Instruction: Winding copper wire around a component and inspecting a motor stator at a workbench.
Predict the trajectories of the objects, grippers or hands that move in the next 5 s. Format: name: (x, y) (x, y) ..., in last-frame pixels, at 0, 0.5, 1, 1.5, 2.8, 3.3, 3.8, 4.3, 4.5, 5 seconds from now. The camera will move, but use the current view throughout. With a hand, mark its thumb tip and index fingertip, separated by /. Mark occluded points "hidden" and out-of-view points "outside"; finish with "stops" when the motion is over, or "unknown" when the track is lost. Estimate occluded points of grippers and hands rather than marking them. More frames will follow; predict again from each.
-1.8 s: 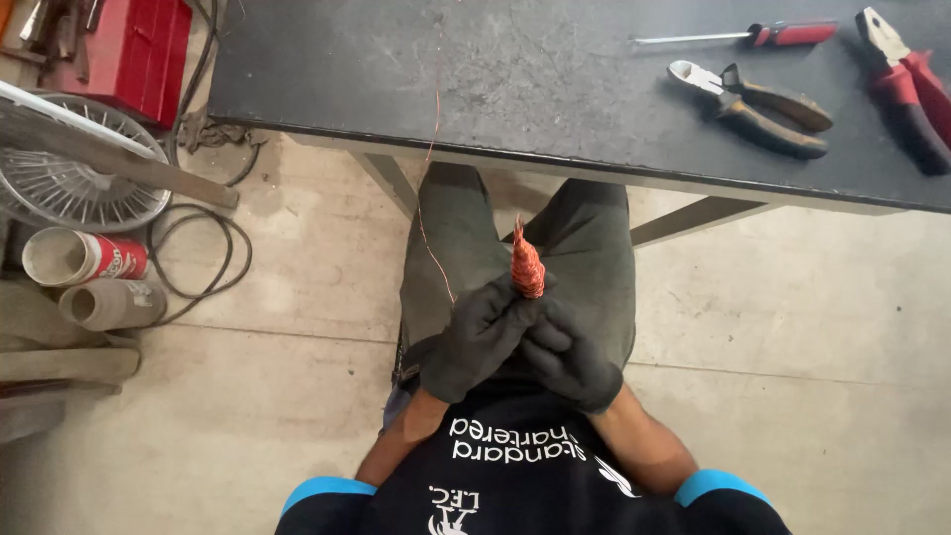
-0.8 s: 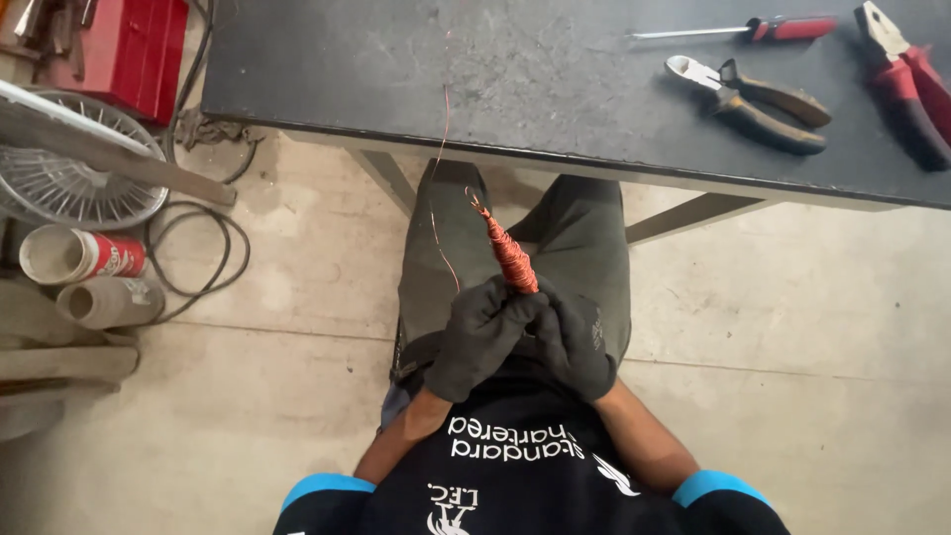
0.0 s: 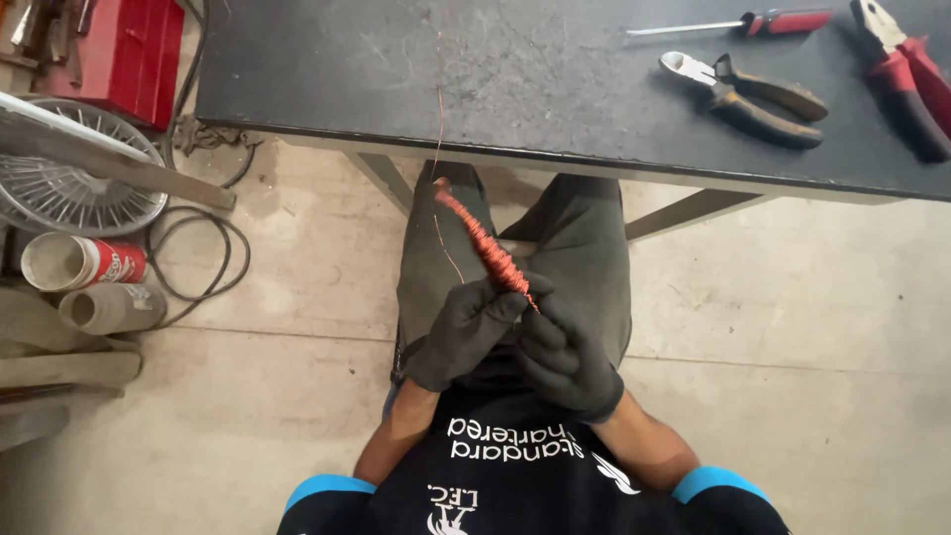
wound copper wire bundle: (493, 253) (501, 252) (503, 245) (497, 260) (504, 256) (509, 251) (511, 258) (521, 244) (529, 236) (505, 235)
left hand: (542, 290)/(536, 317) (531, 289)/(529, 311) (521, 285)/(517, 312) (531, 289)/(527, 316) (536, 294)/(526, 324) (544, 287)/(532, 319) (536, 292)/(543, 313) (543, 286)/(545, 295) (529, 264)/(538, 293) (526, 269)/(531, 299)
right hand: (547, 322)/(560, 339) (537, 304)/(518, 263) (525, 307)/(511, 291) (548, 302)/(518, 274) (546, 301)/(564, 332) (542, 318)/(552, 351) (548, 303)/(550, 317) (551, 299)/(573, 338) (543, 303)/(530, 299) (551, 282)/(548, 313)

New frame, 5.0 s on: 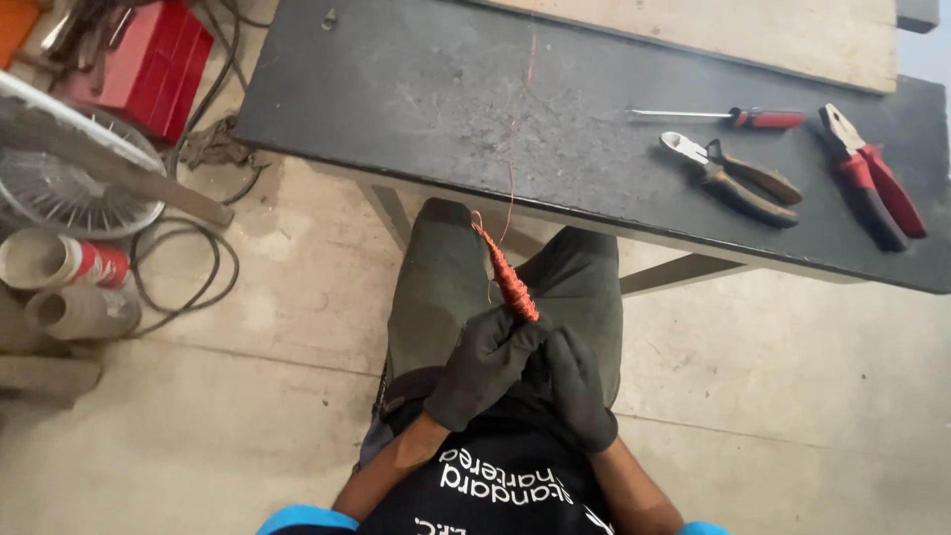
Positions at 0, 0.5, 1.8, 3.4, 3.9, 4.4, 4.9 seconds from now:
wound copper wire bundle: (511, 282) (520, 288) (535, 267) (511, 272) (501, 286) (479, 339) (472, 304)
left hand: (530, 316)/(532, 345) (545, 328)/(546, 332) (541, 310)/(534, 318) (537, 305)/(544, 302) (537, 314)/(541, 292) (512, 359)/(508, 328) (523, 314)/(509, 310)
right hand: (550, 330)/(545, 360) (546, 340)/(561, 373) (555, 326)/(561, 363) (548, 315)/(564, 360) (549, 325)/(536, 302) (563, 335)/(560, 375) (543, 335)/(533, 342)

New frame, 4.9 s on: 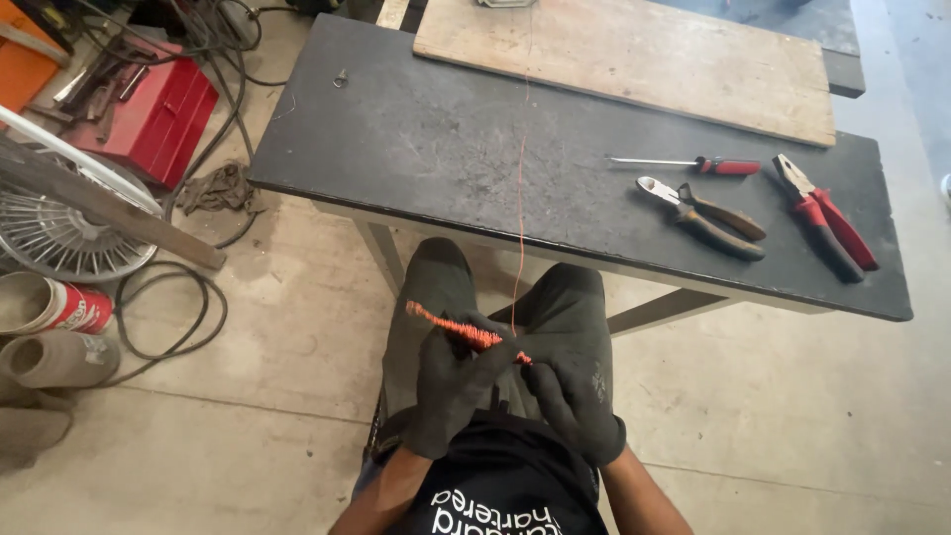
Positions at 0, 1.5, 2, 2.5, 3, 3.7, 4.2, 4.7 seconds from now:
wound copper wire bundle: (470, 333) (453, 322) (450, 314) (450, 296) (448, 270) (454, 262) (460, 236) (455, 241)
left hand: (517, 341)/(505, 338) (475, 308)/(466, 316) (478, 307)/(471, 315) (474, 292)/(462, 288) (474, 261)/(472, 257) (479, 259)/(454, 254) (485, 245)/(467, 230) (477, 229)/(459, 221)
right hand: (536, 362)/(527, 370) (519, 318)/(516, 341) (511, 301)/(515, 343) (508, 293)/(510, 328) (502, 288)/(521, 316) (512, 263)/(523, 289) (518, 259)/(529, 295) (511, 252)/(518, 271)

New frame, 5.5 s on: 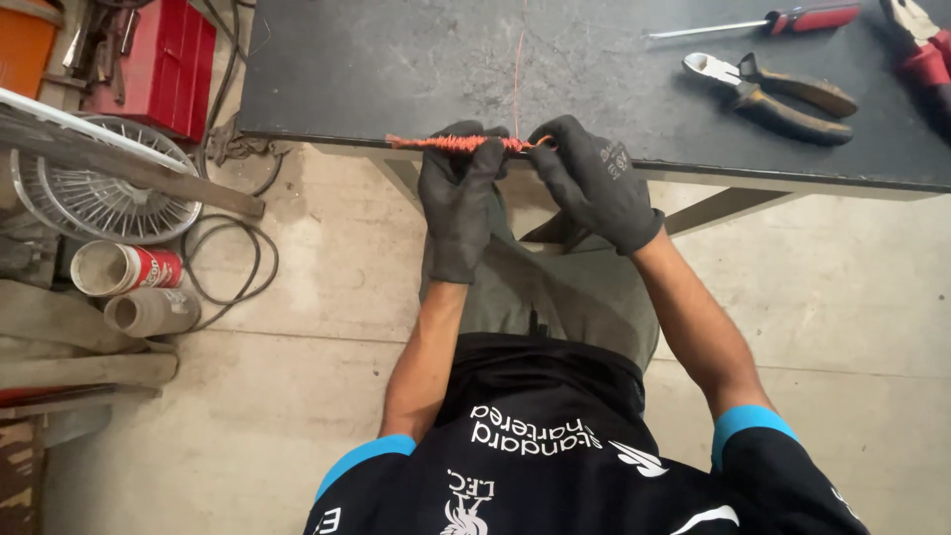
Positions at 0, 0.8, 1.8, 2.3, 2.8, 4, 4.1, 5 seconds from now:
wound copper wire bundle: (467, 143) (461, 123) (473, 94) (477, 70) (473, 76) (481, 89) (484, 96) (474, 73)
left hand: (500, 136)/(478, 132) (491, 102)/(472, 117) (482, 80)/(472, 80) (487, 69)/(483, 86) (489, 59)/(483, 60) (521, 116)/(501, 71) (520, 117)/(506, 94) (502, 90)/(497, 80)
right hand: (534, 152)/(538, 146) (526, 141)/(536, 126) (539, 106)/(552, 114) (548, 68)/(558, 101) (551, 66)/(555, 94) (543, 63)/(543, 96) (542, 69)/(542, 97) (530, 84)/(534, 71)

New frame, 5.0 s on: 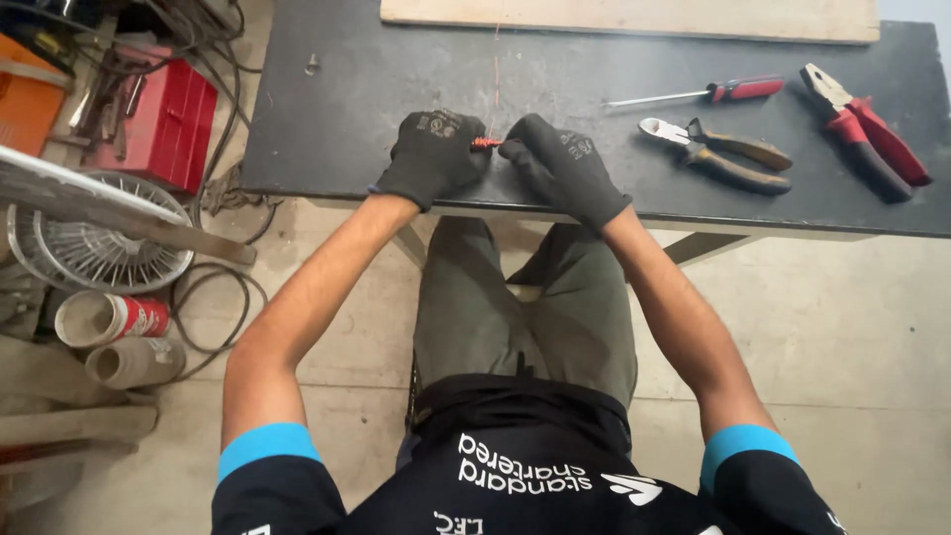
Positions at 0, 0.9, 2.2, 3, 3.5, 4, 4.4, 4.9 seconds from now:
wound copper wire bundle: (458, 143) (463, 137) (460, 117) (453, 104) (443, 97) (451, 97) (464, 80) (467, 74)
left hand: (484, 155)/(479, 146) (489, 140)/(480, 140) (481, 128)/(471, 136) (479, 112)/(462, 122) (468, 104)/(452, 116) (475, 103)/(460, 115) (477, 97)/(466, 96) (487, 91)/(477, 97)
right hand: (507, 153)/(510, 142) (518, 136)/(517, 149) (520, 134)/(529, 111) (507, 102)/(511, 90) (499, 91)/(517, 93) (513, 109)/(527, 97) (511, 71)/(514, 85) (523, 87)/(531, 69)

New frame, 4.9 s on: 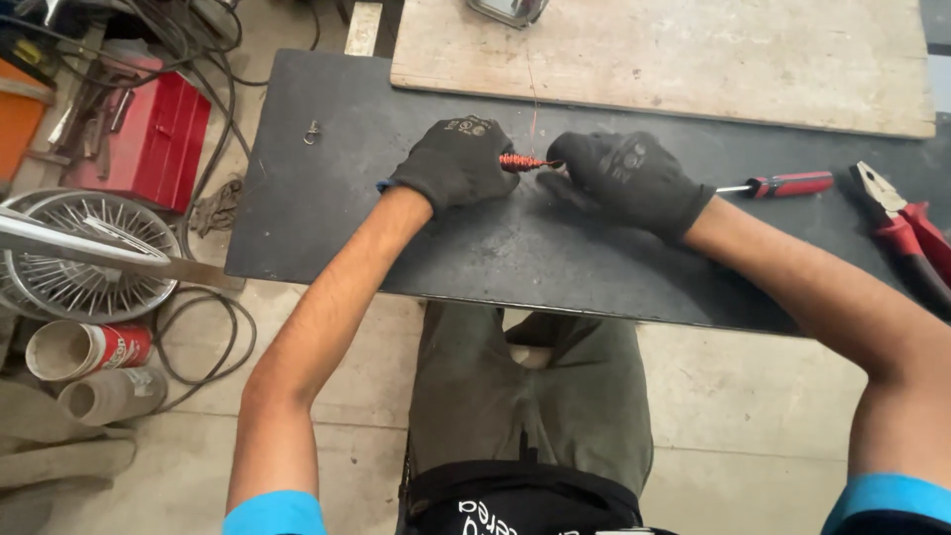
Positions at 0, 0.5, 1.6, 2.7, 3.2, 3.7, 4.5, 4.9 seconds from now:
wound copper wire bundle: (487, 160) (490, 158) (505, 206) (492, 246) (546, 241) (575, 266) (702, 349) (676, 321)
metal motor stator: (507, 7) (507, 7) (521, 49) (453, 143) (453, 143) (451, 153) (556, 297) (549, 295)
left hand: (510, 180)/(496, 181) (507, 170)/(491, 172) (524, 214)/(501, 213) (528, 243)/(498, 243) (588, 278)/(564, 250) (522, 198)/(455, 132) (594, 273)/(556, 263) (551, 247)/(529, 238)
right hand: (551, 182)/(561, 160) (561, 166)/(570, 150) (565, 186)/(571, 242) (534, 231)/(530, 223) (559, 218)/(550, 196) (598, 203)/(583, 226) (663, 331)/(667, 309) (643, 291)/(635, 280)

